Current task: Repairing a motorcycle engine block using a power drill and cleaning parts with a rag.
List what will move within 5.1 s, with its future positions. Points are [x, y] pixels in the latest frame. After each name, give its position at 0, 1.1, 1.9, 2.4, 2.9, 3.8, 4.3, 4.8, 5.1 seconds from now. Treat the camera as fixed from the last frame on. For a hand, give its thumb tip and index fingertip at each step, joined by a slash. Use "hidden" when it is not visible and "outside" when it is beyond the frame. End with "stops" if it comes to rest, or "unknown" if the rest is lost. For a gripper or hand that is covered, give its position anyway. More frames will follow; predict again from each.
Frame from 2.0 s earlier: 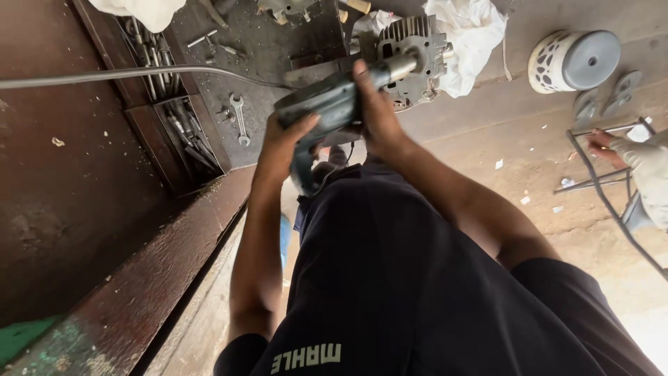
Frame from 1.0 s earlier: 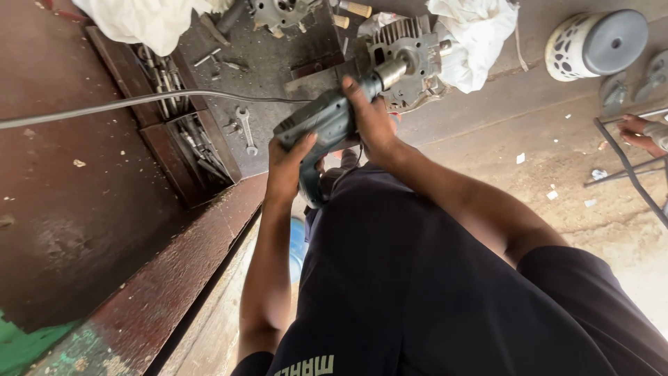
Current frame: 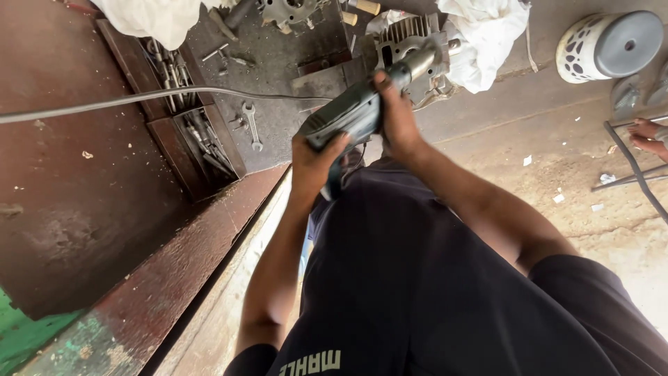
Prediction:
teal corded power drill: [352, 113] [342, 116] [335, 105] [338, 97] [355, 92] [334, 98] [352, 87] [342, 89] [352, 94]
left hand: [341, 135]/[337, 118] [330, 132]/[329, 126] [329, 134]/[322, 125] [334, 124]/[330, 117] [347, 115]/[344, 109] [332, 126]/[326, 113] [346, 110]/[342, 102] [331, 110]/[325, 108] [343, 119]/[336, 113]
right hand: [375, 79]/[364, 84] [365, 79]/[361, 90] [352, 73]/[354, 77] [356, 61]/[358, 65] [375, 59]/[381, 67] [358, 62]/[355, 66] [376, 48]/[379, 57] [357, 52]/[364, 61] [374, 58]/[374, 68]

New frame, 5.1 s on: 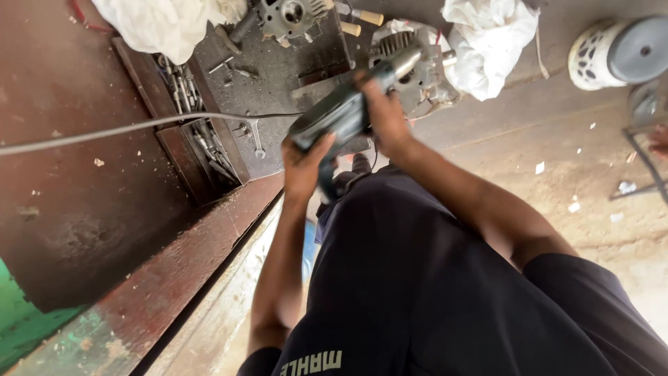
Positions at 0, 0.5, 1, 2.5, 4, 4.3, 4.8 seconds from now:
teal corded power drill: [339, 112] [345, 127] [343, 149] [341, 164] [339, 179] [349, 164] [343, 161]
left hand: [329, 136]/[324, 129] [333, 153]/[323, 141] [333, 178]/[324, 162] [336, 193]/[322, 160] [335, 209]/[314, 177] [346, 199]/[322, 162] [338, 195]/[315, 158]
right hand: [358, 79]/[362, 85] [362, 103]/[367, 105] [353, 127]/[366, 123] [363, 139]/[369, 131] [347, 161]/[333, 156] [358, 141]/[339, 139] [348, 139]/[331, 139]

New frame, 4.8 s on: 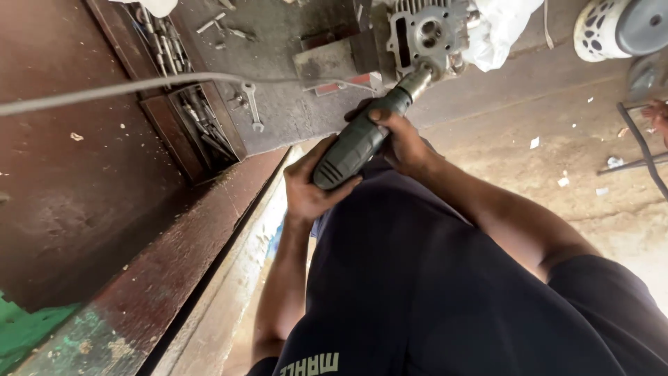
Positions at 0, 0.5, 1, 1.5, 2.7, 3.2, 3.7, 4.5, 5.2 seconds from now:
teal corded power drill: [360, 139] [339, 139] [320, 110] [327, 106] [363, 97] [365, 94] [378, 82] [359, 97] [354, 97]
left hand: [353, 175]/[329, 136] [338, 175]/[312, 135] [324, 148]/[294, 111] [330, 144]/[303, 108] [362, 131]/[344, 105] [363, 128]/[347, 104] [378, 117]/[359, 96] [369, 128]/[346, 102] [362, 128]/[343, 105]
right hand: [369, 115]/[347, 114] [348, 113]/[332, 116] [326, 80]/[317, 86] [335, 78]/[336, 75] [384, 65]/[376, 71] [382, 61]/[378, 67] [391, 48]/[389, 49] [380, 57]/[375, 55] [369, 56]/[372, 49]

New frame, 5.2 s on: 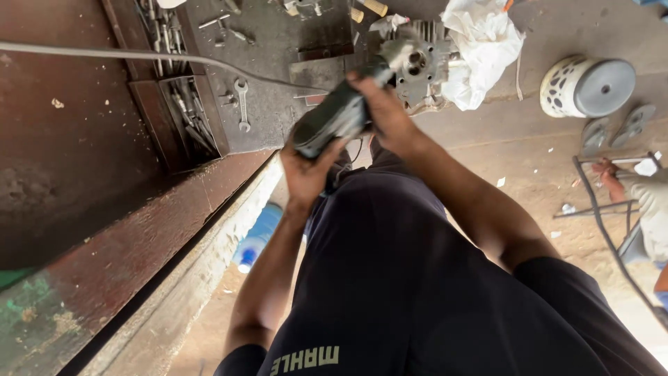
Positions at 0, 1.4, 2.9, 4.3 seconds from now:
teal corded power drill: [338, 113] [313, 159] [273, 95] [306, 110]
left hand: [342, 143]/[327, 119] [304, 201]/[287, 168] [226, 116]/[243, 125] [371, 116]/[361, 109]
right hand: [358, 78]/[359, 73] [341, 107]/[315, 126] [236, 117]/[242, 108] [399, 113]/[405, 102]

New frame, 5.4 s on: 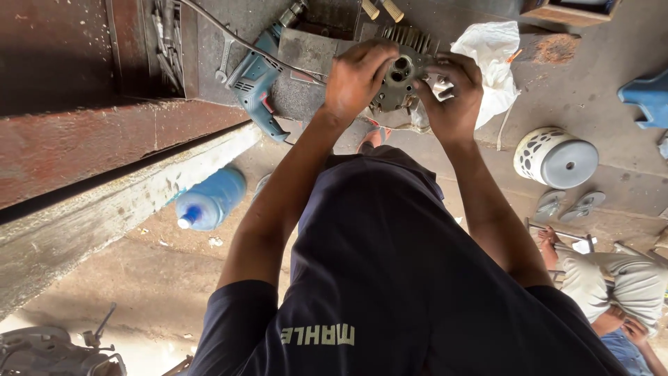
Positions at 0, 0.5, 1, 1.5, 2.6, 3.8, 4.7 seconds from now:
off-white cloth rag: outside outside outside hidden [380, 129] [370, 114] [416, 158]
left hand: [393, 54]/[393, 52] [388, 51]/[390, 39] outside unknown
right hand: [415, 83]/[428, 69] [419, 83]/[432, 74] [413, 105]/[425, 97] [409, 101]/[421, 93] [417, 85]/[383, 69] [540, 164]/[532, 150] [448, 184]/[431, 97]

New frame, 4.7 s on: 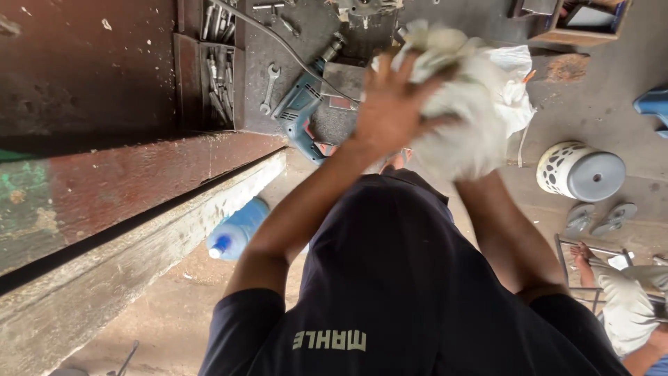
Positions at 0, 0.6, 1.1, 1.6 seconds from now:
off-white cloth rag: [454, 102] [436, 46] [417, 44] [403, 85]
left hand: [455, 126]/[449, 74] [431, 80]/[435, 63] [409, 81]/[408, 55] [390, 139]/[393, 102]
right hand: [480, 132]/[462, 52] [474, 78]/[512, 39] [397, 153]/[391, 78] [444, 58]/[418, 59]

